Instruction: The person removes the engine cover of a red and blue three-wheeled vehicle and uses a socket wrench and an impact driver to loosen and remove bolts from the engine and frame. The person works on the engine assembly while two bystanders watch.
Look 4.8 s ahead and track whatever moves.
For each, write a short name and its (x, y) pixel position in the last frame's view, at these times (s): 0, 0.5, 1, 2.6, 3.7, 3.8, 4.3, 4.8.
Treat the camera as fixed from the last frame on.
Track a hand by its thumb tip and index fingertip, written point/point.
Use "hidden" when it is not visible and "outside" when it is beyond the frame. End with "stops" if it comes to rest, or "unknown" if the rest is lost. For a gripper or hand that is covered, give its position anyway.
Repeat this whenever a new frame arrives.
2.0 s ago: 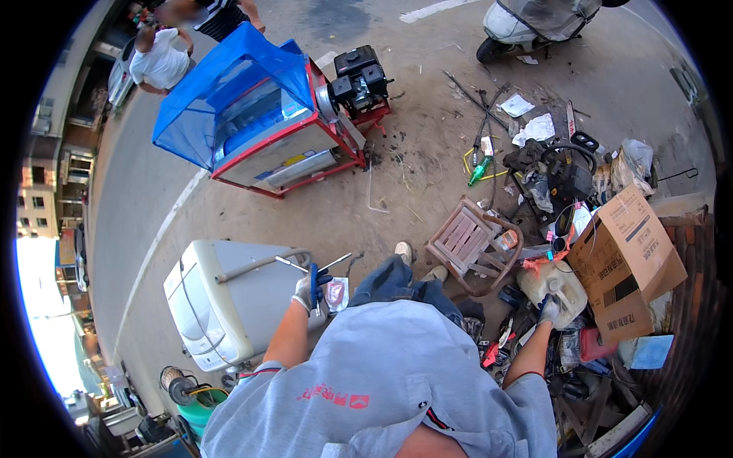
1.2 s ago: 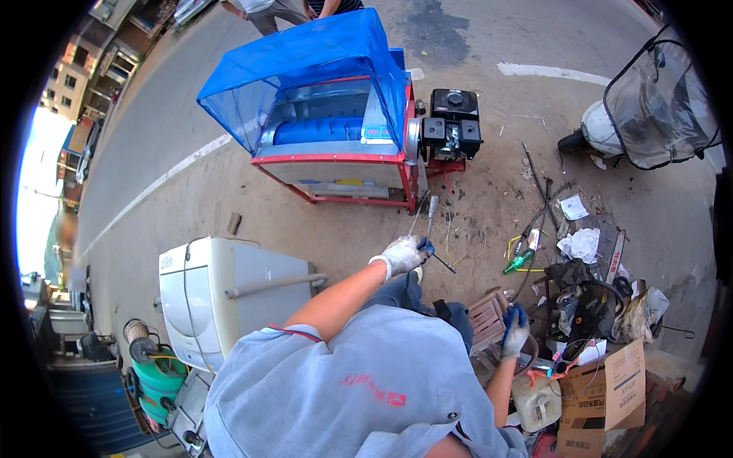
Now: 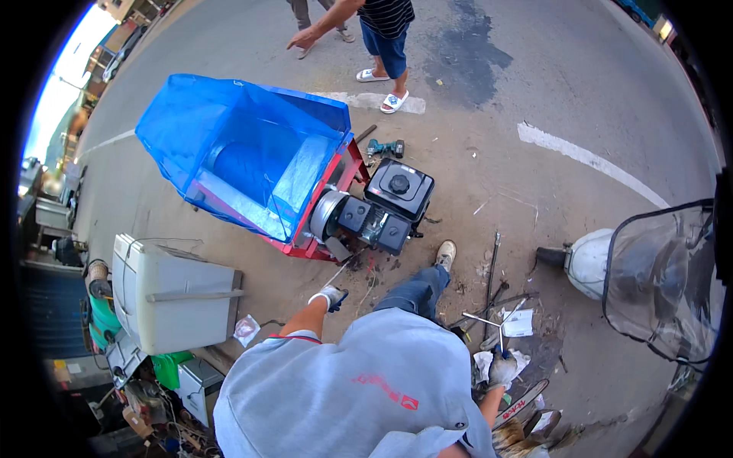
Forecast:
Y-shaped socket wrench: (500, 325) (562, 249) (567, 169) (421, 51) (394, 143) (395, 139) (385, 116) (383, 122)
pliers with dark green handles: hidden hidden hidden (385, 149) (385, 149) (387, 148) (386, 127) (387, 126)
black deep socket: hidden hidden (382, 176) (382, 176) hidden hidden (364, 176) (361, 165)
left hand: (351, 288)/(344, 300) (426, 196)/(422, 200) (436, 232)/(440, 241) (457, 157)/(463, 162) (368, 169)/(370, 175) (370, 169)/(371, 175) (356, 179)/(355, 180) (366, 172)/(364, 182)
right hand: (499, 348)/(500, 351) (562, 264)/(557, 272) (573, 182)/(572, 191) (426, 54)/(425, 58) (394, 145)/(394, 145) (394, 142)/(394, 143) (384, 119)/(387, 123) (382, 124)/(387, 128)

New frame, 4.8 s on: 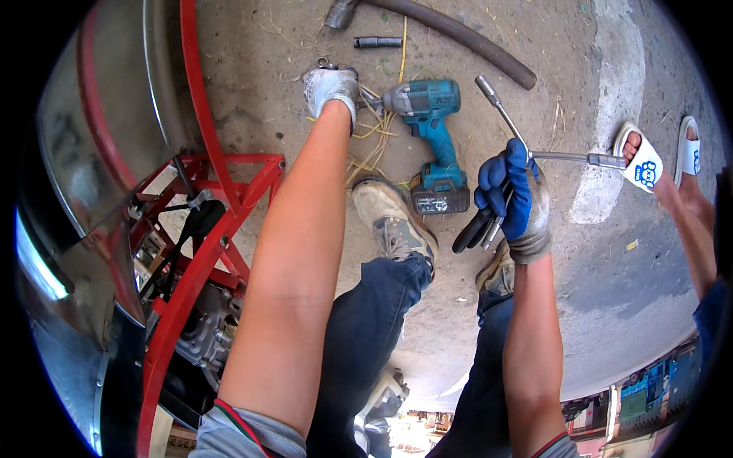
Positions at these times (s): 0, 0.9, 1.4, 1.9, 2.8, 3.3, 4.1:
Y-shaped socket wrench: (529, 155) (511, 137) (462, 42) (480, 88) (614, 362) (553, 438) hidden
teal cordless impact driver: (431, 124) (431, 124) (431, 124) (436, 125) (428, 440) outside (199, 440)
claw hammer: (441, 23) (441, 23) (412, 8) (445, 81) (594, 388) (544, 449) hidden
pliers with dark green handles: (480, 224) (489, 202) (546, 80) (454, 169) (560, 435) outside hidden
silver combination spanner: (353, 89) (381, 133) (398, 162) (408, 131) outside outside outside
black deep socket: (378, 42) (370, 25) (388, 147) (395, 119) (355, 430) outside hidden
slim steel socket bit: (352, 106) (352, 106) (352, 106) (347, 105) hidden hidden (196, 450)
left hand: (352, 73)/(323, 79) (364, 41)/(353, 26) (376, 123)/(378, 125) (371, 93)/(384, 92) outside outside (197, 447)/(196, 445)
right hand: (520, 145)/(500, 173) (486, 140)/(485, 127) (479, 51)/(479, 39) (462, 134)/(455, 128) (580, 390)/(583, 378) (550, 429)/(555, 425) outside

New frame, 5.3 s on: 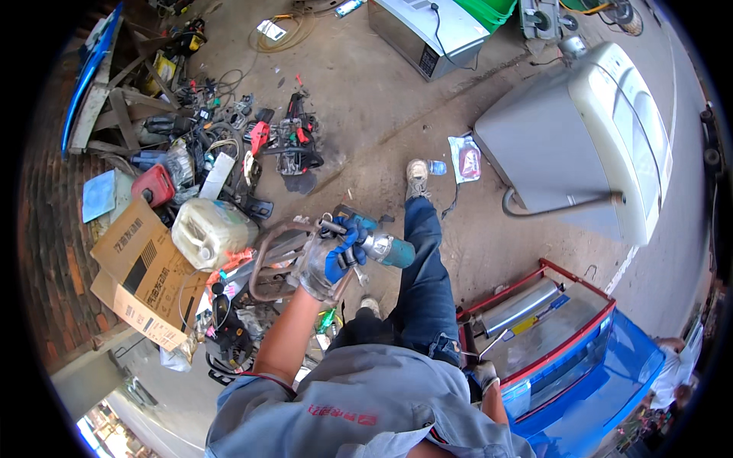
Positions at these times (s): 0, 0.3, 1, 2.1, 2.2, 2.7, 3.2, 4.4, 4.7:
Y-shaped socket wrench: (479, 356) (501, 196) (385, 82) (379, 72) stops
teal cordless impact driver: (378, 242) (377, 149) (358, 96) (399, 119) (407, 126) (431, 150) (426, 152) (438, 182) (465, 237)
claw hammer: (471, 355) (490, 191) (381, 86) (376, 81) stops
silver combination spanner: (354, 267) (364, 162) (348, 94) (346, 106) (346, 102) (351, 99) (351, 99) (361, 94) (390, 124)
black deep socket: hidden (353, 158) (341, 91) (345, 104) (348, 100) (355, 72) (352, 69) (343, 93) (420, 151)
slim steel socket bit: (326, 237) (333, 122) hidden (336, 79) (352, 88) (352, 88) (352, 88) hidden hidden
left hand: (351, 239)/(350, 230) (346, 148)/(346, 145) (337, 79)/(341, 79) (338, 96)/(340, 97) (340, 96)/(341, 96) (341, 91)/(344, 75) (348, 80)/(354, 71) (342, 100)/(347, 97) (417, 161)/(428, 158)
right hand: (464, 366)/(468, 365) (495, 221)/(502, 220) (383, 94)/(381, 94) (385, 115)/(387, 115) (391, 118)/(392, 118) (416, 137)/(419, 136) (413, 140)/(416, 139) (431, 180)/(438, 177) (460, 238)/(466, 227)

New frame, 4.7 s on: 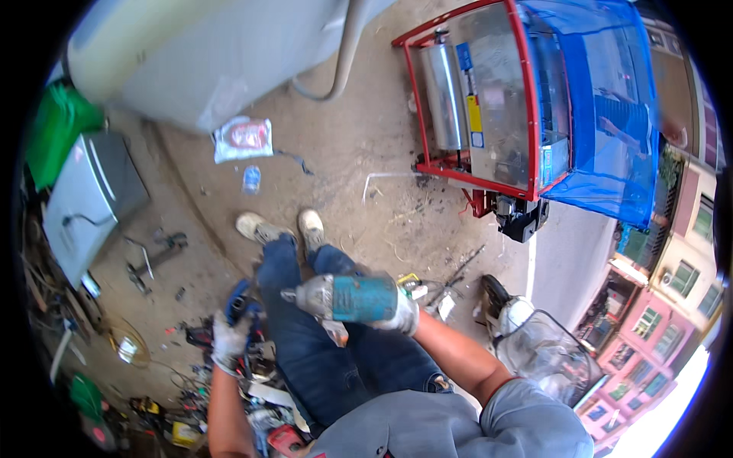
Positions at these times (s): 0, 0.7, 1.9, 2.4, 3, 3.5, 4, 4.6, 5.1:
teal cordless impact driver: (349, 300) (520, 371) (567, 325) (598, 309) (576, 315) (583, 314) (582, 307) (583, 305) (569, 311)
silver combination spanner: (204, 295) (497, 299) (566, 269) (586, 250) (575, 270) (581, 268) (578, 272) (588, 265) (574, 285)
black deep socket: (237, 307) (476, 343) (563, 298) (585, 273) (572, 300) (577, 302) (577, 297) (588, 289) (573, 300)
left hand: (250, 314)/(242, 290) (473, 380)/(479, 337) (567, 308)/(566, 287) (586, 279)/(586, 270) (572, 307)/(574, 299) (576, 309)/(579, 298) (577, 308)/(578, 294) (584, 301)/(590, 288) (573, 310)/(573, 298)
right hand: (351, 319)/(335, 291) (493, 395)/(514, 368) (552, 338)/(567, 318) (587, 317)/(599, 301) (568, 323)/(575, 308) (572, 325)/(582, 309) (571, 320)/(580, 304) (574, 316)/(583, 300) (565, 317)/(569, 307)

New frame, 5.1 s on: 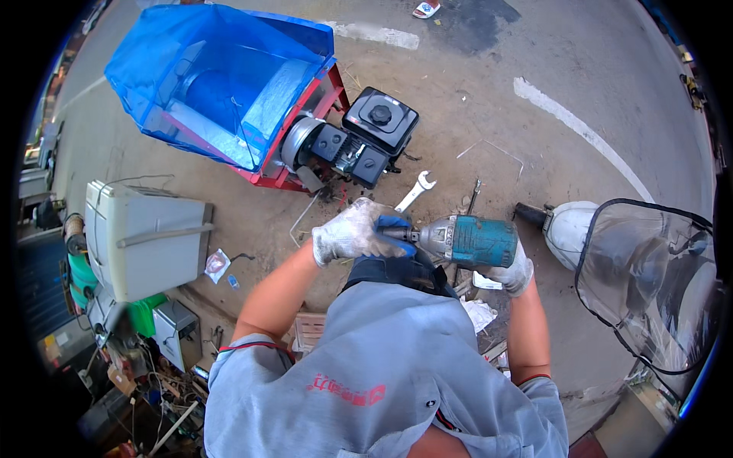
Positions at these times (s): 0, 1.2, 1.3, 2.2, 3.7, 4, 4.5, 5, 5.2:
teal cordless impact driver: (472, 243) (494, 95) (478, 83) (381, 86) (368, 100) stops
silver combination spanner: (411, 196) (424, 89) (430, 93) (376, 105) hidden hidden hidden hidden hidden
black deep socket: (396, 234) (456, 122) (443, 104) (360, 101) (348, 119) stops
left hand: (398, 257)/(403, 227) (444, 89)/(434, 95) (446, 94)/(435, 95) (383, 101)/(382, 105) (350, 127)/(347, 127) stops
right hand: (463, 266)/(459, 237) (493, 98)/(484, 93) (482, 77)/(474, 80) (384, 90)/(381, 92) (373, 105)/(367, 106) stops

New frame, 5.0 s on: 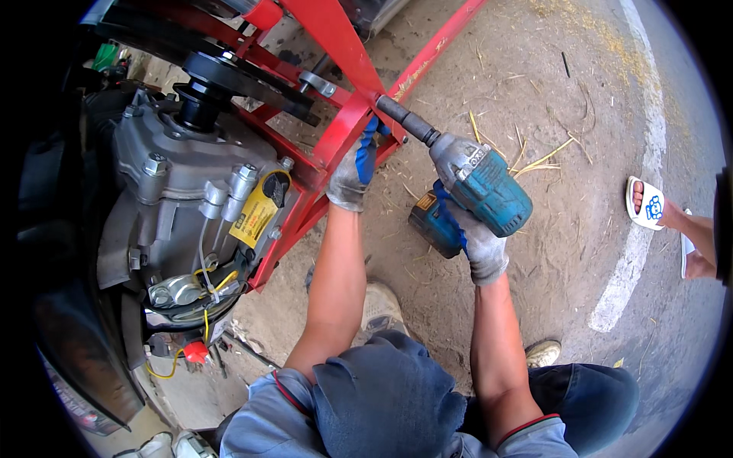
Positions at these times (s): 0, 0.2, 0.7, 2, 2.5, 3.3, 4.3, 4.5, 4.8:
teal cordless impact driver: (476, 191) (477, 191) (478, 192) (454, 204) (457, 199) (459, 198) (543, 270) (614, 366) hidden
silver combination spanner: hidden hidden hidden hidden hidden hidden (443, 214) (545, 350) hidden
black deep socket: (394, 110) (392, 110) (392, 109) (416, 146) (414, 145) (415, 145) (503, 182) (605, 237) hidden
left hand: (368, 122)/(375, 108) (369, 122)/(371, 109) (360, 123)/(362, 109) (385, 136)/(380, 131) (383, 140)/(381, 138) (385, 136)/(385, 136) (427, 239)/(440, 205) (537, 413)/(541, 353) unknown
right hand: (447, 205)/(451, 181) (447, 205)/(450, 181) (447, 205)/(449, 184) (444, 194)/(436, 187) (449, 187)/(439, 185) (448, 190)/(439, 185) (533, 266)/(520, 246) (589, 383)/(589, 351) unknown

